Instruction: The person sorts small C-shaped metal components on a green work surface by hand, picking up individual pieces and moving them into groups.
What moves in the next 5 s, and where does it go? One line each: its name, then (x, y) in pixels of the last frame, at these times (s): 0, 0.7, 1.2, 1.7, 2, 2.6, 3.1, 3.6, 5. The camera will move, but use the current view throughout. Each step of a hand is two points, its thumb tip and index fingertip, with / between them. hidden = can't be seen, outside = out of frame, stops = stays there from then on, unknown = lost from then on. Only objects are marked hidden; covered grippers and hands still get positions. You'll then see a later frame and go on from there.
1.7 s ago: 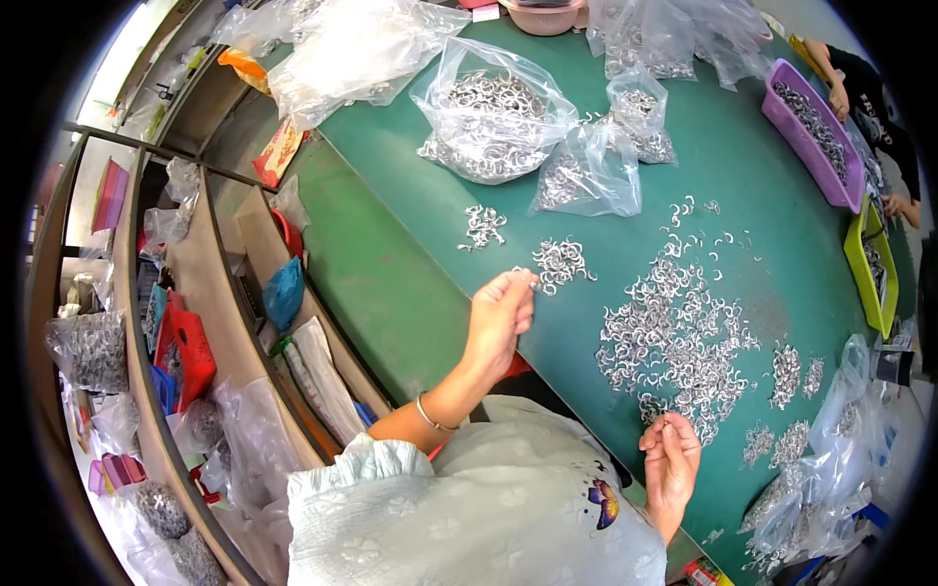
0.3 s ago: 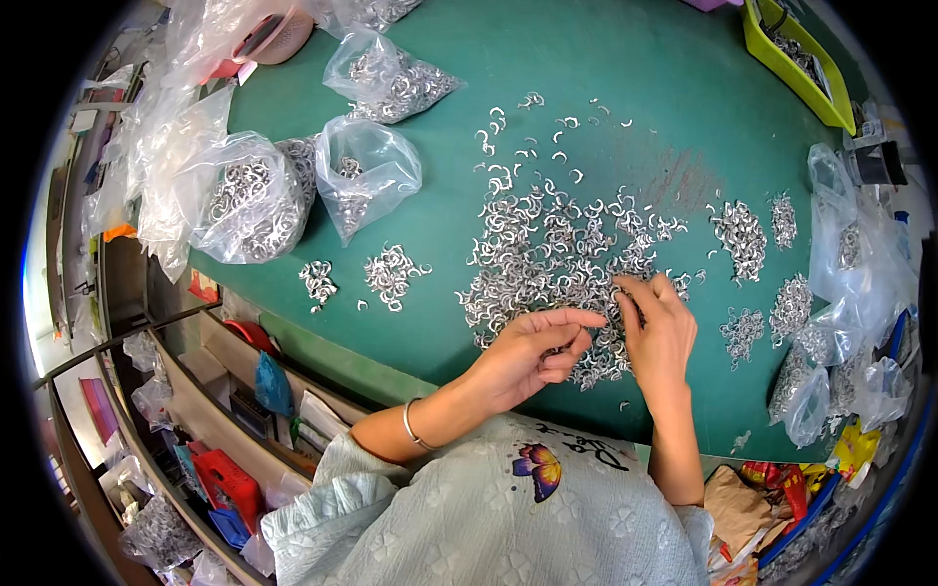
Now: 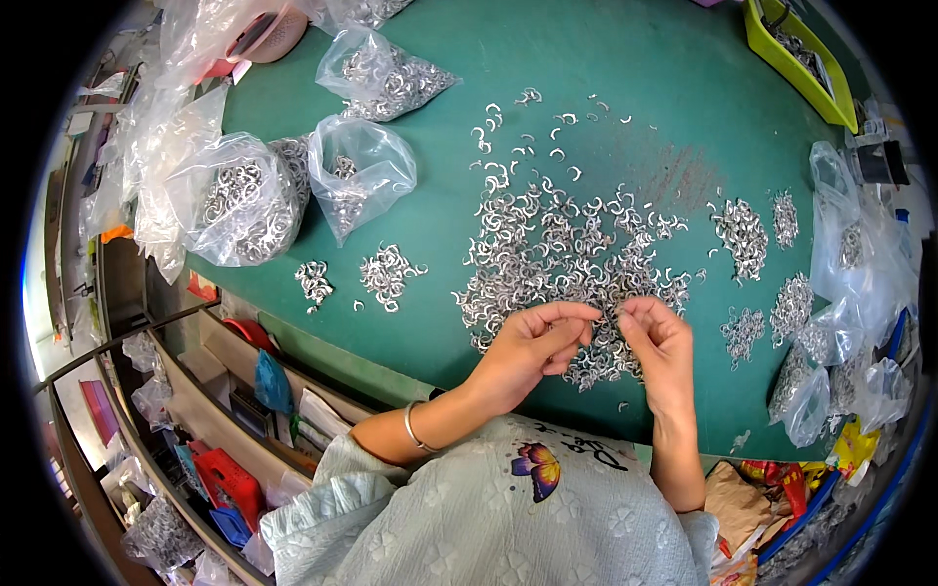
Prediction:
small C-shaped silver metal piece: (620, 311) (608, 350) (645, 347) hidden hidden hidden hidden hidden hidden
small C-shaped silver metal piece: hidden hidden hidden hidden hidden hidden (618, 322) (595, 329) (613, 354)
left hand: (579, 326)/(598, 313) (602, 350)/(616, 344) (599, 350)/(609, 343) (567, 320)/(580, 319) (578, 333)/(587, 328) (586, 332)/(590, 315) (582, 331)/(585, 315) (587, 336)/(583, 324) (595, 360)/(605, 342)
right hand: (621, 316)/(617, 311) (611, 364)/(606, 347) (646, 350)/(643, 344) (631, 350)/(639, 340) (626, 349)/(634, 345) (741, 282)/(747, 273) (625, 331)/(629, 316) (603, 338)/(609, 327) (619, 360)/(626, 350)

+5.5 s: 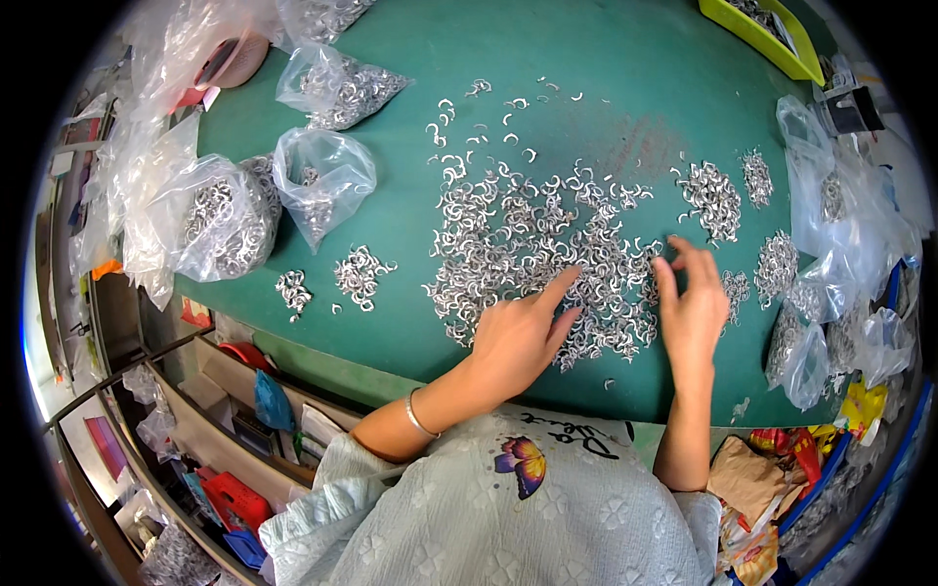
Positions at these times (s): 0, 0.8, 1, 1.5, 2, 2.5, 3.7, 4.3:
small C-shaped silver metal piece: hidden hidden hidden hidden hidden (594, 326) (602, 349) (452, 300)
left hand: (569, 314)/(574, 275) (558, 316)/(566, 294) (551, 314)/(561, 293) (556, 310)/(562, 293) (558, 318)/(562, 308) (555, 332)/(559, 318) (586, 354)/(589, 337) (454, 307)/(446, 298)
right hand: (660, 262)/(672, 245) (599, 325)/(601, 303) (601, 325)/(602, 303) (609, 310)/(610, 289) (594, 301)/(597, 287) (596, 333)/(606, 319) (606, 352)/(601, 338) (621, 326)/(619, 318)

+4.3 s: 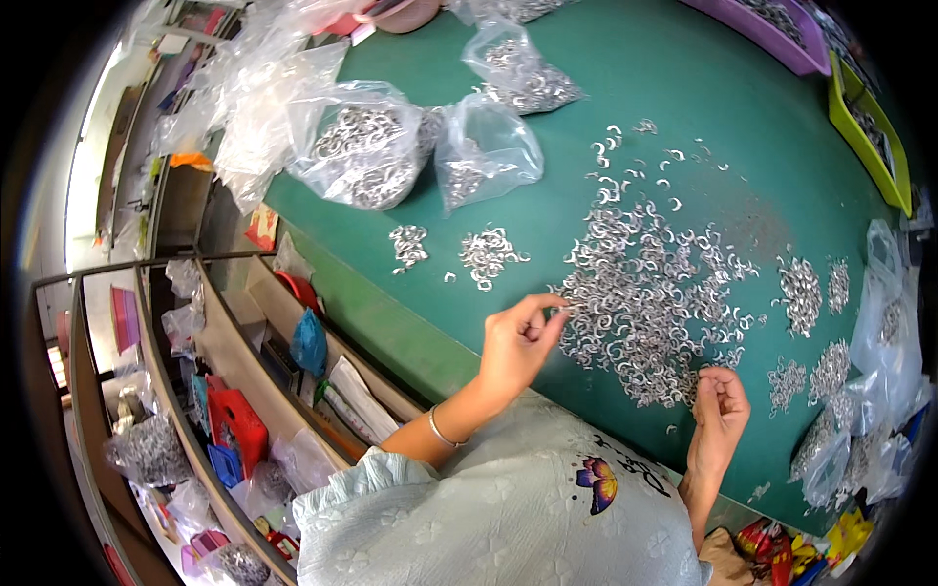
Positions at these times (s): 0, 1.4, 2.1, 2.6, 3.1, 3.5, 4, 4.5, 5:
small C-shaped silver metal piece: hidden hidden hidden (736, 347) (754, 361) (728, 352) hidden hidden hidden
left hand: (564, 315)/(562, 304) (658, 395)/(662, 379) (665, 392)/(671, 388) (675, 365)/(690, 363) (672, 371)/(686, 371) stops
right hand: (700, 380)/(701, 372) (708, 393)/(678, 344) (670, 394)/(666, 386) (736, 352)/(743, 347) (759, 357)/(755, 350) (726, 361)/(732, 351) (734, 359)/(736, 352) (734, 369)/(733, 364) (723, 359)/(728, 356)

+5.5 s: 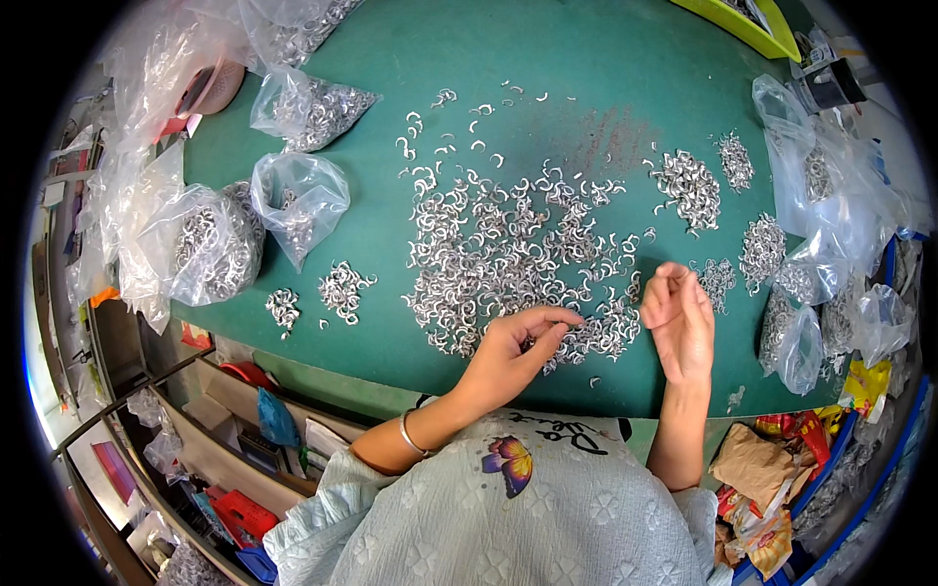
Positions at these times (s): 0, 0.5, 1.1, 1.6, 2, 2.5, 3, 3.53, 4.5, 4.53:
left hand: (563, 332)/(579, 323) (565, 378)/(577, 341) (550, 383)/(556, 363) (565, 396)/(566, 378) (584, 395)/(584, 377) (581, 379)/(575, 358) (589, 371)/(588, 350) (586, 361)/(589, 341) (552, 360)/(553, 346) (551, 360)/(551, 346)
right hand: (673, 274)/(652, 273) (636, 321)/(644, 307) (632, 307)/(641, 300) (648, 298)/(644, 296) (627, 305)/(621, 296) (639, 305)/(633, 295) (657, 309)/(651, 297) (613, 318)/(622, 310) (598, 330)/(605, 317) (600, 329)/(607, 318)

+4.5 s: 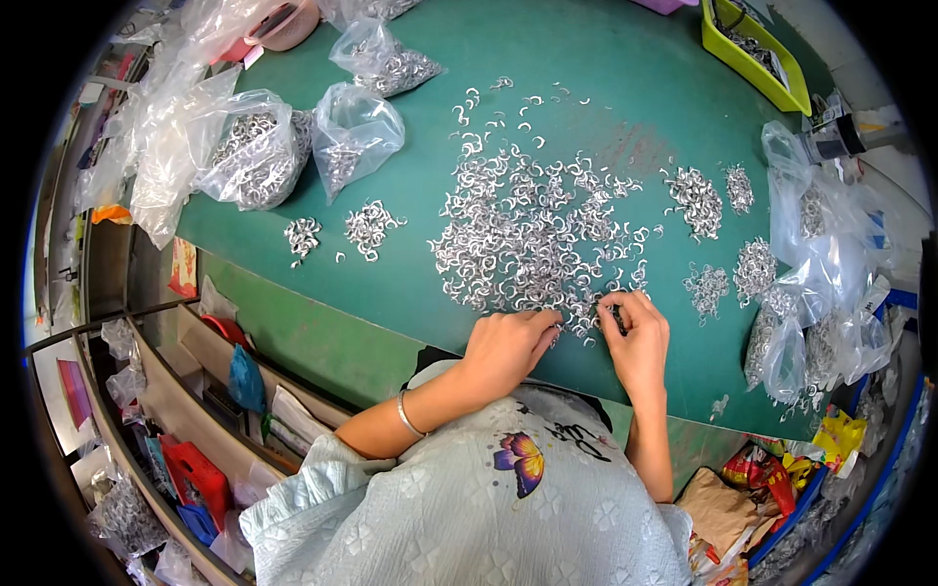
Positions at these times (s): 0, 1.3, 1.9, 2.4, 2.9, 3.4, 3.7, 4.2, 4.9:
left hand: (554, 333)/(556, 321) (558, 324)/(563, 309) (543, 323)/(544, 315) (545, 314)/(549, 304) (566, 292)/(568, 285) (562, 293)/(560, 285) (567, 316)/(568, 306) (561, 330)/(567, 310) (531, 317)/(532, 295)
right hand: (603, 313)/(611, 302) (626, 314)/(632, 314) (578, 305)/(586, 301) (592, 301)/(597, 299) (641, 293)/(633, 285) (597, 288)/(600, 274) (605, 290)/(584, 289) (592, 318)/(600, 307) (576, 306)/(578, 291)

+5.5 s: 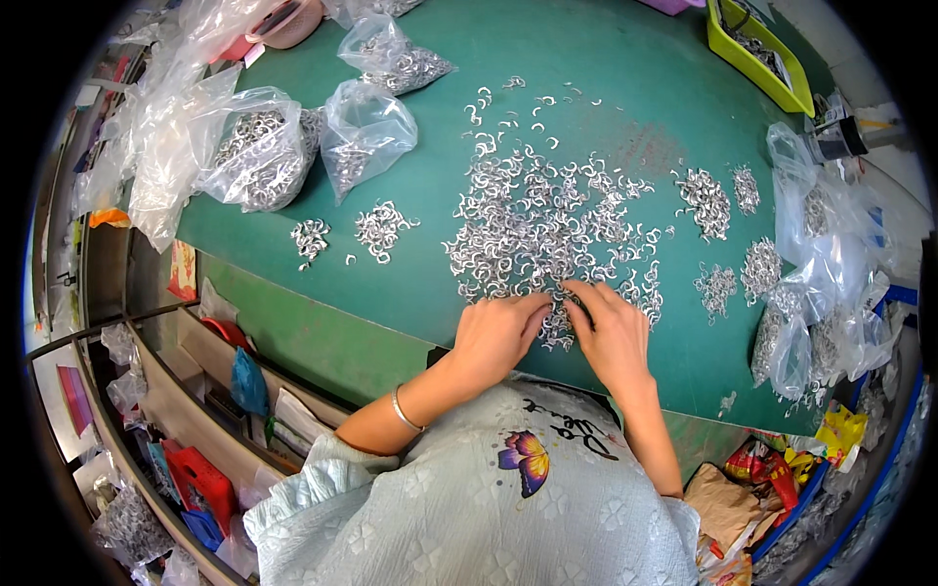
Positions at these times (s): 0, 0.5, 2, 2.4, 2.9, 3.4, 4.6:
left hand: (543, 309)/(547, 296) (536, 304)/(535, 290) (526, 287)/(525, 274) (527, 288)/(526, 274) (527, 290)/(526, 278) (553, 286)/(556, 274) (542, 284)/(543, 269)
right hand: (577, 302)/(579, 293) (561, 290)/(571, 287) (547, 267)/(551, 259) (556, 268)/(561, 262) (582, 266)/(582, 268) (577, 268)/(588, 264) (569, 266)/(573, 254)

